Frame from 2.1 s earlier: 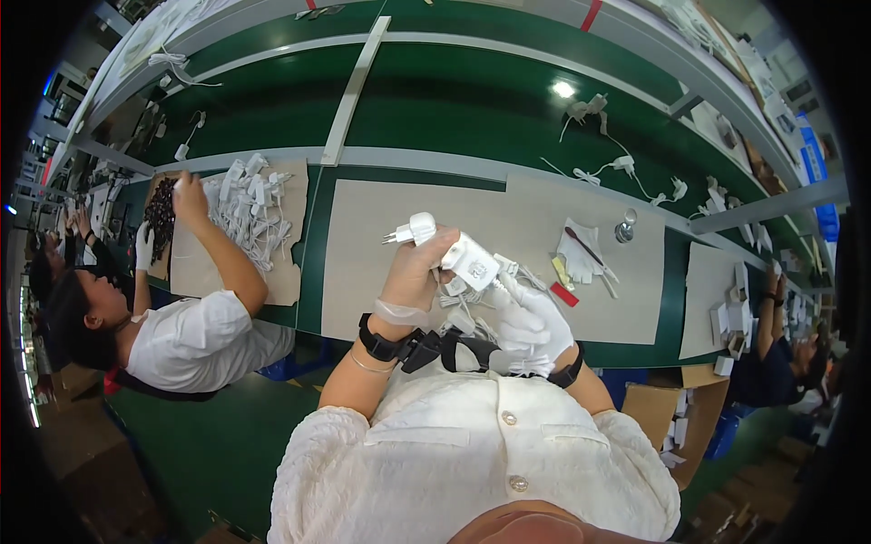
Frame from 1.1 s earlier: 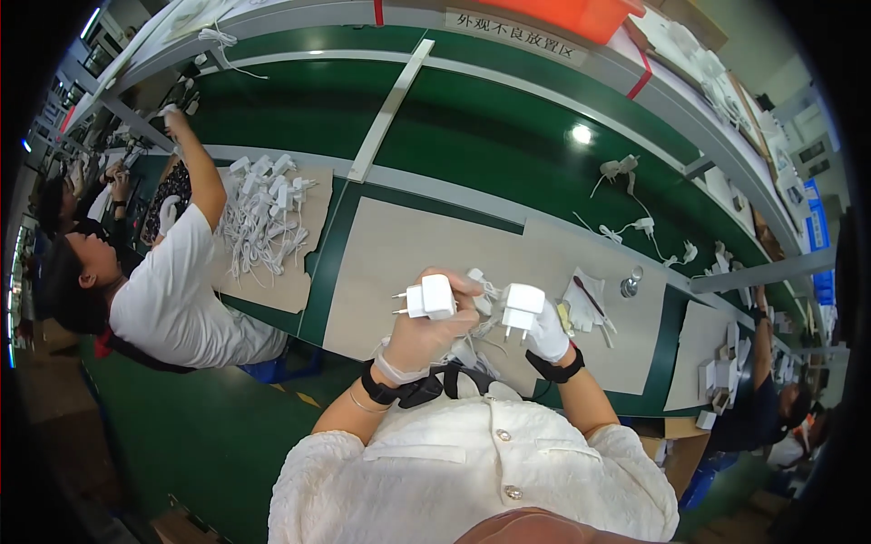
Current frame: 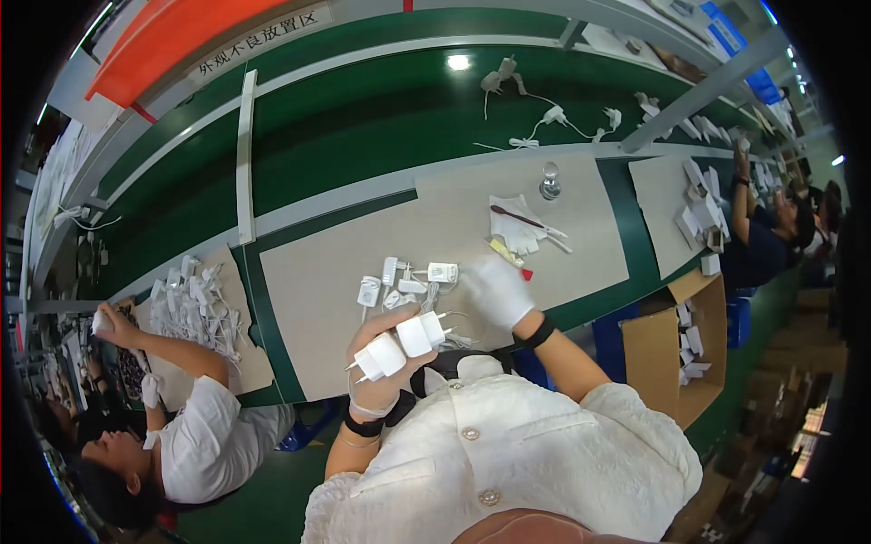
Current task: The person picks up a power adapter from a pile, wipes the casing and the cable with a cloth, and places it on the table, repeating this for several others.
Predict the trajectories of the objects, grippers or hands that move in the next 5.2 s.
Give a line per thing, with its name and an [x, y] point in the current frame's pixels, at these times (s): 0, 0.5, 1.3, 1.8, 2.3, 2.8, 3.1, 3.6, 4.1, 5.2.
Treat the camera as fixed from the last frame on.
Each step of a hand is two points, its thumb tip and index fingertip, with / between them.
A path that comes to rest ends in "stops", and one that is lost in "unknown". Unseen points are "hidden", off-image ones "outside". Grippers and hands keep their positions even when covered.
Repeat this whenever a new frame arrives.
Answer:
white power adapter with cable: [382, 356] [389, 347] [379, 343] [386, 344] [388, 347] [373, 343] [358, 344] [365, 343] [349, 336] [341, 295]
white power adapter with cable: [421, 333] [415, 326] [431, 320] [418, 328] [412, 338] [386, 335] [378, 326] [393, 321] [372, 328] [471, 122]
left hand: [438, 353]/[408, 318] [436, 345]/[409, 313] [432, 339]/[402, 310] [439, 343]/[408, 311] [433, 347]/[405, 316] [428, 347]/[395, 315] [413, 340]/[375, 311] [420, 341]/[385, 310] [400, 339]/[377, 297] [310, 285]/[343, 264]
right hand: [471, 286]/[466, 272] [520, 267]/[521, 253] [543, 221]/[553, 205] [517, 227]/[519, 208] [446, 378]/[435, 371] [428, 357]/[425, 350] [470, 320]/[475, 313] [511, 273]/[516, 269] [403, 346]/[393, 328] [363, 327]/[369, 323]

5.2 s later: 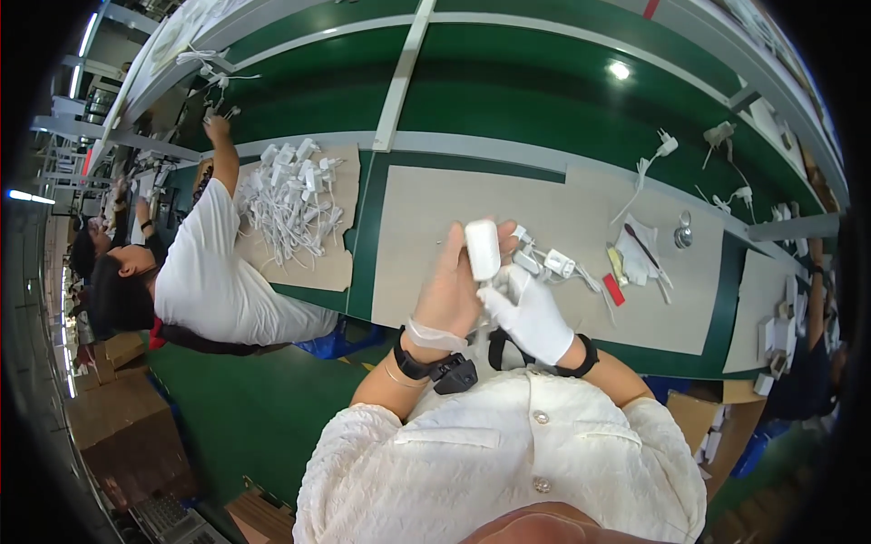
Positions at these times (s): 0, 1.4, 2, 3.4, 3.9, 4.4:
white power adapter with cable: [482, 250] [484, 272] [483, 279] [493, 285] [488, 295] [477, 289]
dark red cleaning brush: [644, 248] [644, 248] [644, 248] [575, 263] [509, 308] [572, 241]
left hand: [455, 225]/[495, 220] [460, 242]/[503, 246] [458, 239]/[506, 255] [463, 246]/[512, 262] [458, 258]/[508, 269] [442, 258]/[496, 252]
right hand: [485, 292]/[490, 289] [662, 243]/[680, 225] [609, 275]/[612, 265] [592, 277]/[579, 243] [528, 322]/[500, 301] [575, 267]/[564, 234]

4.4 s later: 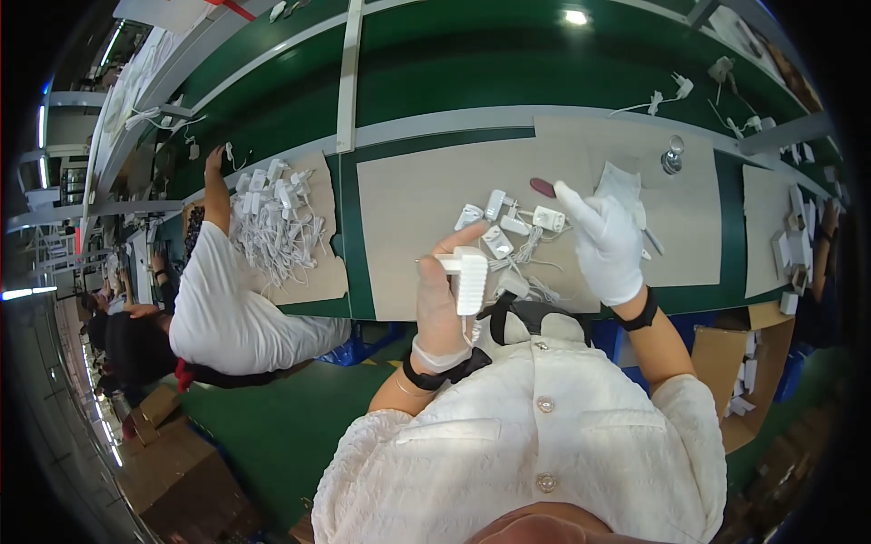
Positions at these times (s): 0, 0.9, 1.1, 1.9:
white power adapter with cable: [470, 280] [484, 270] [490, 275] [472, 274]
dark red cleaning brush: [568, 200] [684, 174] [658, 163] [564, 211]
left hand: [421, 256]/[484, 232] [430, 241]/[491, 221] [441, 245]/[507, 225] [416, 254]/[485, 227]
right hand: [576, 228]/[556, 195] [690, 193]/[682, 163] [663, 194]/[654, 161] [573, 239]/[555, 210]

